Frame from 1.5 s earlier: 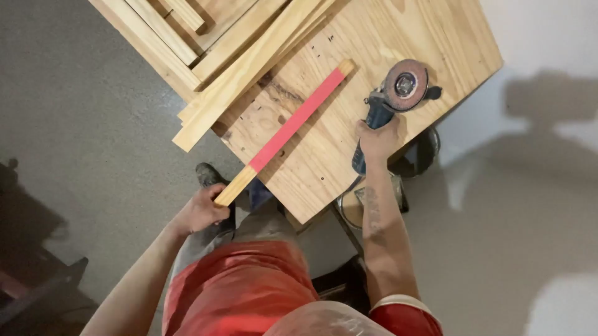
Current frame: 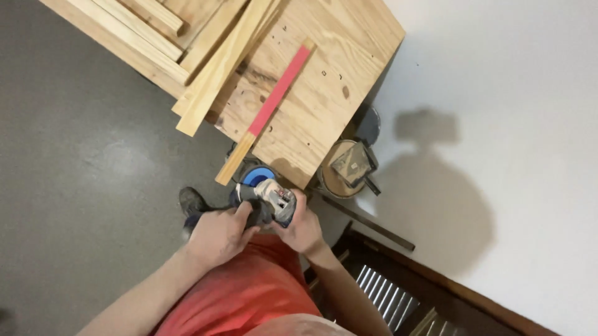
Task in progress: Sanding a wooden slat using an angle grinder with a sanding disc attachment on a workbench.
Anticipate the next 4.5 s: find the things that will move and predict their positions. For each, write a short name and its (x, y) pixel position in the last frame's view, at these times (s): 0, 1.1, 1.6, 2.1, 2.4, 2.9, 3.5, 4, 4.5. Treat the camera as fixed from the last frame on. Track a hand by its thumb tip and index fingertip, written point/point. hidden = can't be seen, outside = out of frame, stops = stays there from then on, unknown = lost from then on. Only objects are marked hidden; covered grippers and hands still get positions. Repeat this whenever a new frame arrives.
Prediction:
angle grinder with sanding disc: (276, 201) (303, 105) (309, 98) (292, 114) (310, 90) (335, 66) (322, 71) (337, 62) (338, 54)
left hand: (254, 231)/(245, 217) (231, 176)/(222, 170) (230, 177)/(219, 170) (230, 177)/(218, 171) (231, 175)/(218, 168) (230, 176)/(218, 171) (230, 174)/(218, 170) (233, 172)/(222, 168) (231, 171)/(224, 169)
right hand: (269, 223)/(290, 191) (311, 124)/(313, 93) (318, 117)/(321, 85) (300, 127)/(308, 103) (325, 80)/(326, 86) (343, 85)/(350, 54) (326, 91)/(343, 58) (344, 83)/(350, 52) (343, 78)/(348, 48)

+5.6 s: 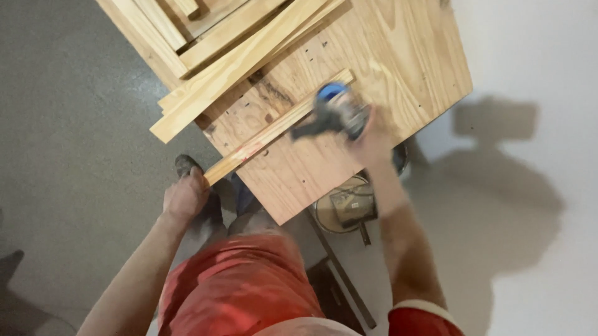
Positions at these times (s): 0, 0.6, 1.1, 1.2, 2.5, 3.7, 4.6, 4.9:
narrow wooden slat: (278, 128) (279, 128) (278, 127) (279, 125) (272, 134) (276, 133) (275, 137) (267, 140)
angle grinder with sanding disc: (346, 115) (298, 148) (287, 152) (338, 109) (236, 193) (288, 163) (232, 201) (263, 168)
right hand: (349, 137)/(369, 105) (302, 157)/(326, 130) (315, 168)/(312, 135) (338, 141)/(355, 110) (253, 214)/(254, 177) (296, 184)/(311, 152) (247, 221)/(250, 191) (272, 193)/(283, 162)

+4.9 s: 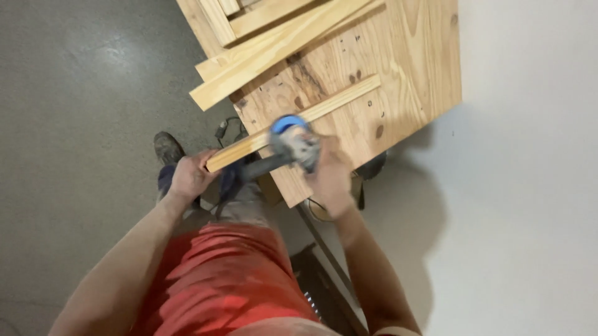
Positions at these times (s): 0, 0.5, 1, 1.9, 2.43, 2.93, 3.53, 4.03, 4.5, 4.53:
narrow wooden slat: (294, 122) (296, 121) (298, 119) (298, 119) (314, 117) (344, 112) (320, 128) (298, 140) stops
angle grinder with sanding disc: (301, 147) (296, 159) (270, 171) (389, 104) (317, 182) (399, 233) (352, 177) (380, 131) (394, 121) (388, 123)
left hand: (223, 169)/(221, 153) (221, 171)/(219, 155) (220, 170)/(217, 162) (218, 171)/(215, 158) (236, 186)/(235, 174) (328, 128)/(343, 121) (285, 154)/(285, 137) (245, 183)/(231, 172) stops
right hand: (306, 173)/(321, 143) (297, 178)/(311, 152) (274, 194)/(287, 166) (382, 130)/(409, 105) (312, 205)/(333, 183) (382, 238)/(408, 249) (344, 197)/(368, 177) (368, 154)/(387, 127) (387, 145)/(410, 117) (380, 148)/(400, 120)

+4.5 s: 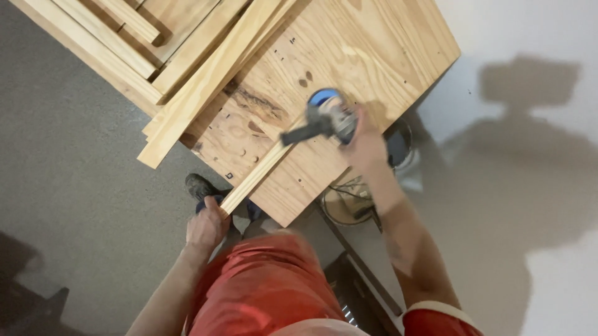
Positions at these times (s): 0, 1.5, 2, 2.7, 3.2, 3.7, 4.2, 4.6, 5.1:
angle grinder with sanding disc: (337, 119) (350, 119) (303, 145) (310, 131) (274, 165) (299, 144) (291, 163) (291, 172) (274, 169)
left hand: (231, 216)/(215, 209) (220, 237)/(214, 225) (218, 231)/(216, 219) (219, 231)/(220, 219) (222, 229)/(221, 218) (221, 232)/(218, 226) stops
right hand: (337, 149)/(350, 112) (342, 142)/(363, 109) (313, 171)/(319, 135) (318, 156)/(325, 116) (295, 179)/(291, 149) (307, 169)/(317, 138) (298, 191)/(306, 156) (296, 195)/(305, 163) (286, 195)/(290, 156)

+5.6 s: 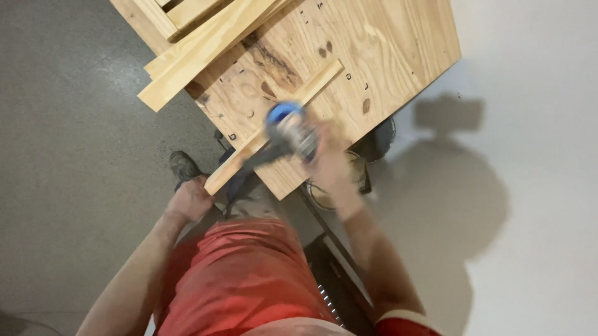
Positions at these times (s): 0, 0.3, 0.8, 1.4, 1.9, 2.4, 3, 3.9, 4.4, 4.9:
narrow wooden slat: (274, 126) (274, 127) (273, 125) (275, 125) (276, 128) (276, 127) (274, 130) (277, 141) (283, 124) (279, 127)
angle grinder with sanding disc: (297, 133) (309, 126) (339, 87) (329, 109) (314, 122) (286, 147) (384, 132) (381, 200) (304, 170) (339, 110)
left hand: (216, 198)/(212, 191) (218, 199)/(212, 194) (217, 201)/(213, 198) (220, 201)/(213, 195) (218, 198)/(211, 193) (218, 197)/(210, 193) (225, 174)/(213, 154) (261, 150)/(260, 141) (233, 189)/(219, 166) (226, 188)/(213, 181)
right hand: (302, 162)/(310, 128) (313, 152)/(326, 117) (340, 119)/(355, 80) (328, 136)/(345, 100) (310, 156)/(324, 123) (291, 177)/(298, 142) (366, 155)/(400, 134) (352, 207)/(398, 200) (298, 193)/(321, 162) (331, 141)/(350, 108)

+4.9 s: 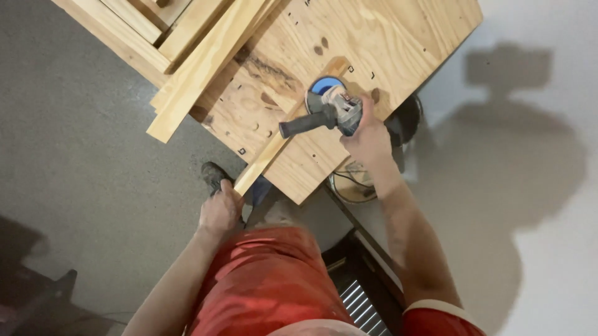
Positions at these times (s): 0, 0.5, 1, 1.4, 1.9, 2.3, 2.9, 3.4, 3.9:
angle grinder with sanding disc: (341, 108) (355, 85) (355, 78) (354, 90) (353, 89) (298, 152) (275, 178) (285, 177) (281, 182)
right hand: (337, 142)/(353, 103) (349, 121)/(369, 81) (354, 109)/(368, 66) (359, 118)/(371, 78) (357, 117)/(369, 76) (315, 170)/(314, 131) (293, 195)/(290, 160) (298, 197)/(299, 161) (297, 200)/(298, 165)

